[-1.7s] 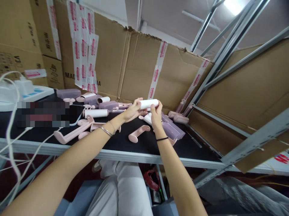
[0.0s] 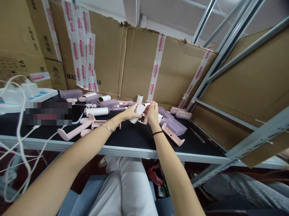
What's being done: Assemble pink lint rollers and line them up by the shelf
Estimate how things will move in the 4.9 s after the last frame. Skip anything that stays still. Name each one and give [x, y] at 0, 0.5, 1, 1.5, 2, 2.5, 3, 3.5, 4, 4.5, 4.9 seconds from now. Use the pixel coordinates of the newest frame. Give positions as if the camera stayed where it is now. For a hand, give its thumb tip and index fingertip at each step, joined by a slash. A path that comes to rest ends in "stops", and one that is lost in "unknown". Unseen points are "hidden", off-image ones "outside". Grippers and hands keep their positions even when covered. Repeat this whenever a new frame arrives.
white lint roll: [137, 113] [138, 111] [130, 103] [132, 101] [132, 100] [132, 99] [130, 98] [129, 99] [121, 95] stops
pink roller frame: [147, 113] [144, 114] [134, 103] [135, 101] [133, 101] [133, 100] [130, 99] [130, 100] [123, 93] stops
pink roller frame: [105, 124] [105, 124] [105, 124] [105, 124] [105, 124] [105, 124] [105, 124] [105, 124] [105, 124] [124, 119] [123, 114]
left hand: [142, 117]/[144, 103] [144, 113]/[145, 101] [133, 100]/[130, 91] [135, 100]/[132, 90] [134, 97]/[131, 88] [135, 96]/[132, 87] [133, 95]/[130, 87] [131, 95]/[128, 89] [121, 89]/[115, 85] stops
right hand: [152, 102]/[148, 103] [148, 103]/[145, 103] [135, 109]/[135, 109] [134, 109]/[135, 111] [133, 110]/[136, 108] [133, 110]/[135, 108] [132, 108]/[135, 108] [134, 109]/[134, 109] [126, 115]/[130, 109] [131, 117]/[131, 117] [146, 114]/[143, 109]

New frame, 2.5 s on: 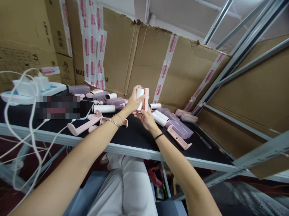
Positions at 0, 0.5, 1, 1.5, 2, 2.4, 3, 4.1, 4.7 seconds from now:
white lint roll: [140, 98] [139, 97] [137, 98] [129, 94] [130, 93] [129, 93] [134, 96] [135, 100] [139, 104]
pink roller frame: [146, 100] [145, 98] [143, 99] [135, 92] [135, 92] [134, 91] [139, 96] [140, 99] [144, 105]
pink roller handle: hidden hidden hidden hidden hidden hidden [145, 112] [155, 105] [159, 109]
pink roller frame: [113, 121] [113, 121] [113, 121] [113, 121] [131, 118] [130, 113] [130, 113] [130, 113] hidden
left hand: [144, 96]/[141, 86] [142, 94]/[139, 86] [140, 94]/[136, 88] [130, 87]/[124, 83] [131, 87]/[124, 84] [130, 86]/[123, 83] [136, 91]/[131, 85] [140, 93]/[137, 90] [146, 97]/[142, 93]
right hand: [140, 109]/[143, 108] [140, 108]/[142, 108] [142, 109]/[142, 109] [134, 113]/[137, 108] [138, 116]/[137, 116] [153, 114]/[150, 109] [141, 116]/[141, 110] [170, 105]/[166, 104] [177, 108]/[172, 106]

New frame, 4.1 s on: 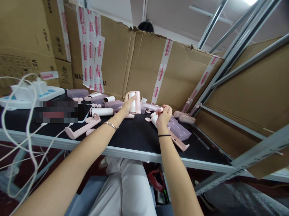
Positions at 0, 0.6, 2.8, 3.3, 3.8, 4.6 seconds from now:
white lint roll: [133, 103] [136, 106] [134, 106] [139, 107] [152, 105] [145, 106]
pink roller frame: [138, 102] [142, 108] [139, 106] [144, 107] [157, 108] [150, 108]
pink roller handle: [153, 107] [156, 111] [151, 108] [153, 110] [163, 113] [156, 111]
pink roller frame: [128, 116] hidden hidden hidden hidden [136, 104]
left hand: [137, 96]/[134, 93] [143, 100]/[139, 96] [139, 99]/[135, 95] [139, 96]/[140, 94] unknown
right hand: [167, 107]/[163, 106] [173, 110]/[169, 108] [156, 107]/[161, 109] [154, 106]/[160, 104] [166, 110]/[170, 111] [160, 106]/[164, 109]

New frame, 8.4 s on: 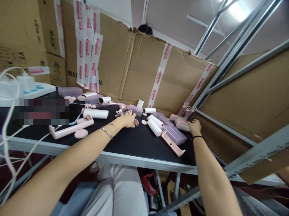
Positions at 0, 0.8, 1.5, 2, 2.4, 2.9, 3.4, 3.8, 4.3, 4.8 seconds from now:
white lint roll: [155, 127] [152, 124] [144, 116] [151, 113] [151, 113] [147, 115] [144, 112] [144, 112] [140, 122] [142, 115]
pink round end cap: hidden [130, 110] [136, 104] [148, 119] [148, 119] hidden hidden hidden [141, 114] [143, 107]
left hand: [134, 127]/[136, 116] [133, 112]/[132, 110] [136, 104]/[135, 102] [135, 111]/[136, 111] [136, 118]/[132, 116] [143, 127]/[148, 105] [143, 116]/[145, 106] [137, 117]/[138, 106] [133, 112]/[134, 110] [138, 112]/[141, 100]
right hand: [188, 123]/[192, 119] [147, 129]/[149, 123] [139, 117]/[141, 107] [154, 105]/[154, 105] [155, 105]/[155, 108] [146, 110]/[145, 106] [143, 116]/[141, 107] [142, 116]/[142, 108] [137, 116]/[138, 112] [141, 113]/[143, 103]

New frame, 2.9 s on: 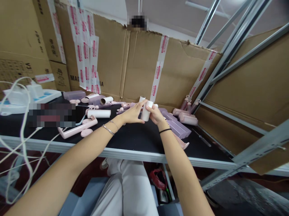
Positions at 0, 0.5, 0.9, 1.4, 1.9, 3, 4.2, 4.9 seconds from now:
pink roller frame: [131, 118] [131, 118] [131, 118] hidden hidden [152, 103] [144, 96] [146, 99]
white lint roll: [147, 111] [144, 109] [144, 108] [141, 118] [142, 111] [156, 105] [152, 98] [152, 100]
pink round end cap: hidden hidden hidden [141, 110] [143, 103] hidden hidden hidden
left hand: [144, 123]/[147, 101] [143, 112]/[145, 102] [138, 113]/[139, 103] [134, 109]/[135, 108] [139, 109]/[140, 97] [150, 114]/[150, 112] [146, 107]/[145, 104] [146, 107]/[144, 109]
right hand: [146, 106]/[145, 103] [144, 112]/[142, 104] [142, 112]/[143, 105] [138, 113]/[139, 109] [141, 109]/[143, 100] [158, 100]/[164, 94] [146, 100]/[149, 100] [149, 102]/[146, 106]

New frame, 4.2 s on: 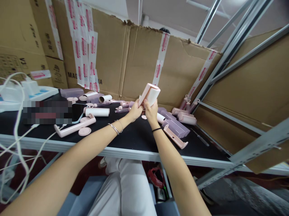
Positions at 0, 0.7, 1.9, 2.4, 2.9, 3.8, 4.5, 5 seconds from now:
pink roller frame: [144, 95] [146, 98] [146, 103] [141, 106] [146, 102] [160, 107] [144, 104] [129, 93]
white lint roll: [152, 97] [152, 99] [151, 103] [147, 105] [150, 102] [155, 104] [138, 102] [125, 95]
translucent purple roller cover: [179, 129] [179, 129] [179, 129] [179, 129] [179, 129] [179, 129] [179, 129] [171, 126]
left hand: [146, 106]/[145, 103] [146, 106]/[144, 108] [128, 107]/[126, 103] [123, 113]/[120, 108] [125, 106]/[122, 104] [126, 111]/[124, 107] [141, 110]/[139, 102] [129, 93]/[129, 96]
right hand: [146, 99]/[149, 99] [149, 101]/[146, 105] [149, 101]/[148, 104] [143, 106]/[147, 106] [147, 106]/[154, 103] [161, 101]/[161, 103] [151, 109]/[154, 108] [167, 124]/[170, 120]

